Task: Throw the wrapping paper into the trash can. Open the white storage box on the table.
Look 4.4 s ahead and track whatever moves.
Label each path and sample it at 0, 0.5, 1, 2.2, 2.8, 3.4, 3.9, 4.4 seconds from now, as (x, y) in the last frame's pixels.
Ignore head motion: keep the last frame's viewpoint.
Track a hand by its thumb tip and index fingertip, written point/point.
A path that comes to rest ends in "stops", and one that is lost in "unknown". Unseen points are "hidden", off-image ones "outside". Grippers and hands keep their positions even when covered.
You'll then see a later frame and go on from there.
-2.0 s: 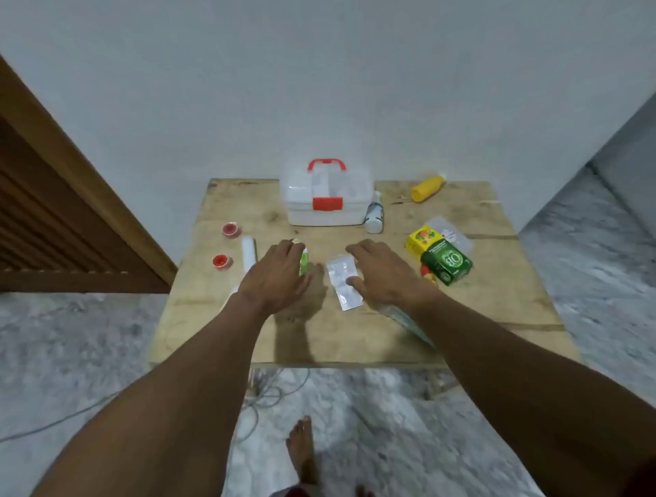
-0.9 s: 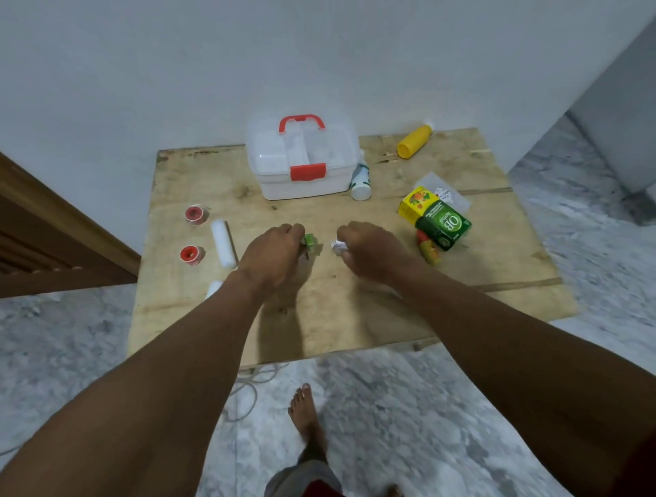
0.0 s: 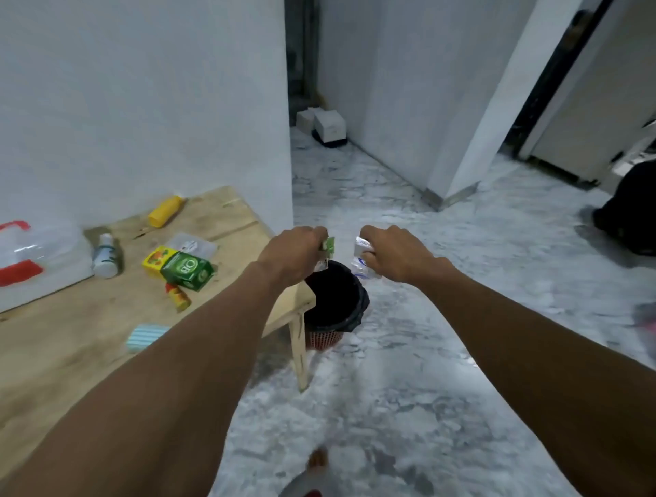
green and silver wrapper: (326, 250) (337, 219) (324, 262) (320, 322) (320, 322) (320, 322) hidden hidden
silvery white wrapper: (361, 257) (367, 208) (343, 238) hidden hidden hidden hidden hidden
left hand: (322, 250)/(317, 245) (336, 211)/(333, 209) (321, 253)/(320, 249) (326, 264)/(316, 256) (317, 169)/(299, 147) (212, 292)/(164, 281) outside outside
right hand: (368, 251)/(370, 243) (372, 204)/(372, 199) (344, 235)/(341, 234) (336, 249)/(331, 243) (334, 135)/(325, 116) (220, 255)/(204, 226) (35, 249)/(36, 231) (8, 283)/(27, 272)

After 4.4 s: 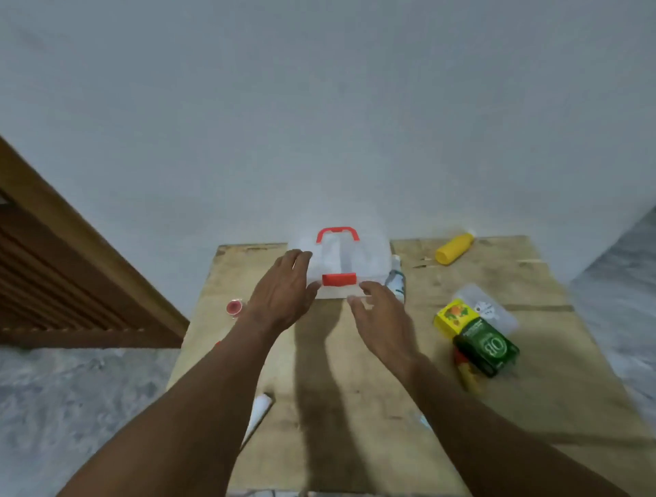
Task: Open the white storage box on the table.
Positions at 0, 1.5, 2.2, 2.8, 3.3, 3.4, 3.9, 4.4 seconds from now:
white storage box with red handle and latch: (339, 262) (338, 260) (335, 260) (336, 257) (336, 249) (335, 246) (338, 242) (334, 253)
left hand: (315, 284)/(306, 255) (304, 281)/(317, 256) (307, 279)/(303, 246) (321, 284)/(299, 248) (319, 283)/(300, 248) (321, 280)/(298, 243) (319, 265)/(297, 229) (301, 285)/(288, 241)
right hand: (349, 297)/(357, 285) (335, 277)/(335, 289) (342, 270)/(355, 247) (345, 269)/(350, 261) (348, 206)/(357, 205) (349, 188)/(356, 189) (350, 160)/(355, 161) (352, 155)/(353, 159)

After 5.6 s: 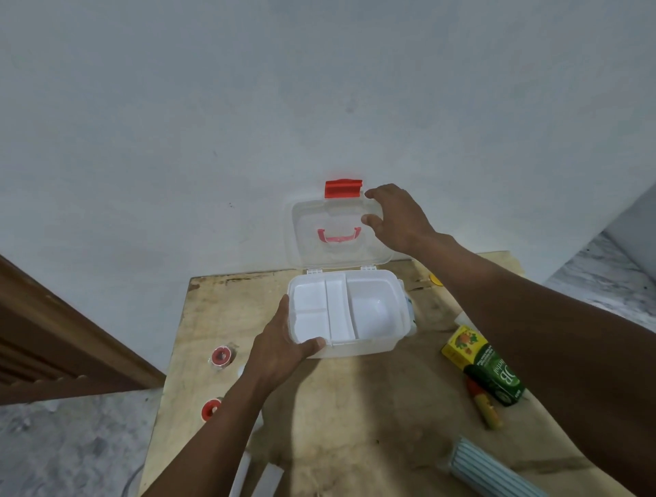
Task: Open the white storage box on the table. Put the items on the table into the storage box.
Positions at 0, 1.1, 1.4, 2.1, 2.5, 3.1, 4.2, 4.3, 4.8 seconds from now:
green and yellow medicine carton: (484, 365) (482, 360) (485, 355) (384, 299) (365, 300) (351, 304) stops
left hand: (327, 342)/(304, 295) (343, 343)/(298, 293) stops
right hand: (363, 215)/(368, 191) (492, 387)/(509, 357) (495, 378)/(512, 352) (405, 300)/(402, 274) (367, 304)/(375, 275) (343, 319)/(348, 287) (382, 317)/(384, 300) (395, 325)/(395, 309) (445, 459)/(453, 422)

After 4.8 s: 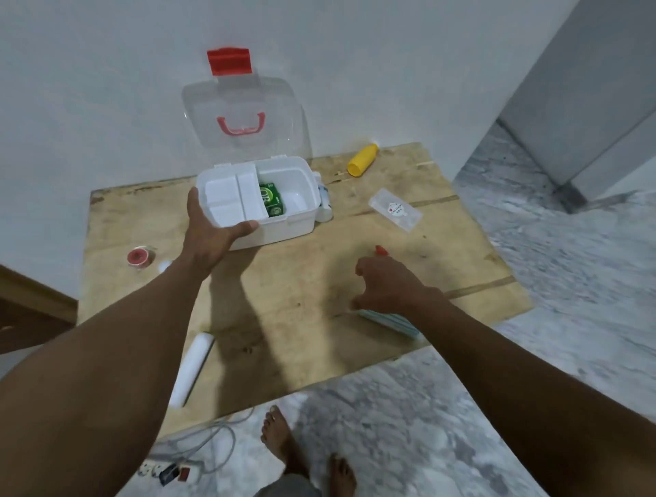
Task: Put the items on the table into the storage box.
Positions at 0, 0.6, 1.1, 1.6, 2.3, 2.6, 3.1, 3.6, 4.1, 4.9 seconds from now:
white storage box with red handle and latch: (257, 198) (256, 194) (252, 190) (262, 188) (254, 186) (247, 184) (252, 183) (256, 184) (258, 191) (261, 193)
light blue striped pack of masks: (393, 321) (339, 257) (284, 174) (284, 195) (287, 194) (281, 204) (279, 206) (277, 208) stops
left hand: (256, 225)/(205, 188) (255, 222)/(203, 184) (253, 221)/(209, 180) (257, 219)/(212, 177) (253, 217)/(212, 179) (252, 216)/(208, 175) (254, 215)/(207, 177) (257, 215)/(207, 179) (256, 217)/(213, 182) (252, 219)/(219, 183)
right hand: (349, 300)/(359, 275) (326, 265)/(335, 241) (278, 182)/(276, 156) (302, 196)/(285, 188) (299, 194)/(295, 181) (284, 207)/(287, 189) (272, 217)/(278, 210) (268, 212)/(278, 197) (323, 179)/(328, 180) (399, 228)/(417, 206)

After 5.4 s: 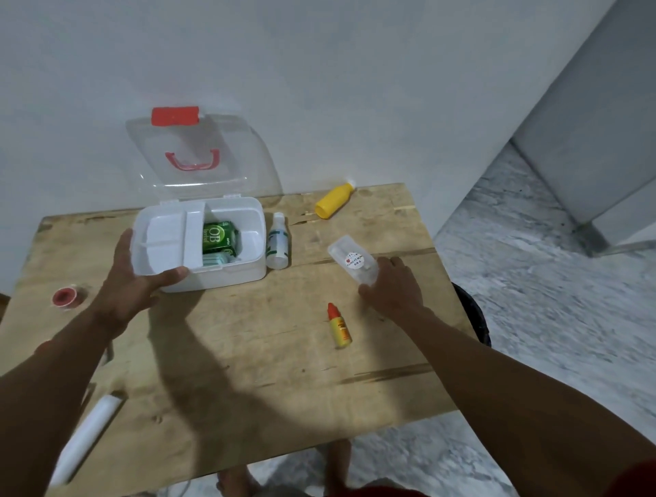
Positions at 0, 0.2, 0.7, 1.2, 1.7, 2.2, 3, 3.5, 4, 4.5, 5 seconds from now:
small clear plastic case with round label: (354, 259) (332, 241) (242, 228) (228, 227) (218, 231) stops
white bottle with green and blue label: (278, 242) (278, 242) (278, 242) (278, 242) (278, 242) (278, 242) (278, 242) (282, 244) (284, 235) (252, 181) (229, 201)
left hand: (185, 269)/(154, 229) (187, 269)/(148, 224) (186, 270)/(139, 227) (187, 270)/(145, 229) stops
right hand: (363, 285)/(377, 267) (342, 272)/(355, 249) (258, 245)/(267, 219) (241, 242)/(249, 213) (223, 242)/(226, 227) (220, 232)/(221, 226) (281, 218)/(291, 210) (271, 220)/(282, 208) (282, 214)/(279, 202) (256, 159)/(254, 135) (226, 185)/(220, 162)

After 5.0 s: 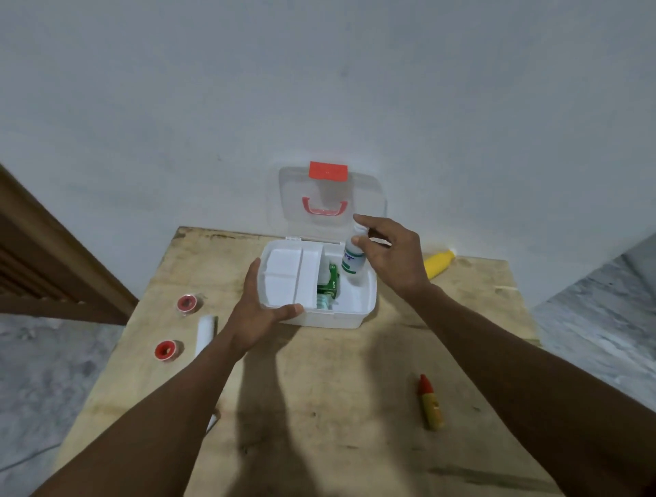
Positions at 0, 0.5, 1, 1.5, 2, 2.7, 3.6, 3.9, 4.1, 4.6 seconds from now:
white bottle with green and blue label: (355, 253) (351, 271) stops
yellow bottle with white cap: (439, 263) (439, 263) (439, 263) (439, 263) (432, 264) (433, 268) (389, 254) (358, 267) (357, 275) (355, 283)
right hand: (357, 238)/(357, 217) (352, 262)/(350, 243) (351, 263)/(349, 245) (391, 262)/(401, 247) (428, 263)/(444, 260) (436, 252)/(459, 251) (390, 261)/(414, 225) (359, 277)/(374, 246) (354, 286)/(370, 255) (354, 293)/(363, 266)

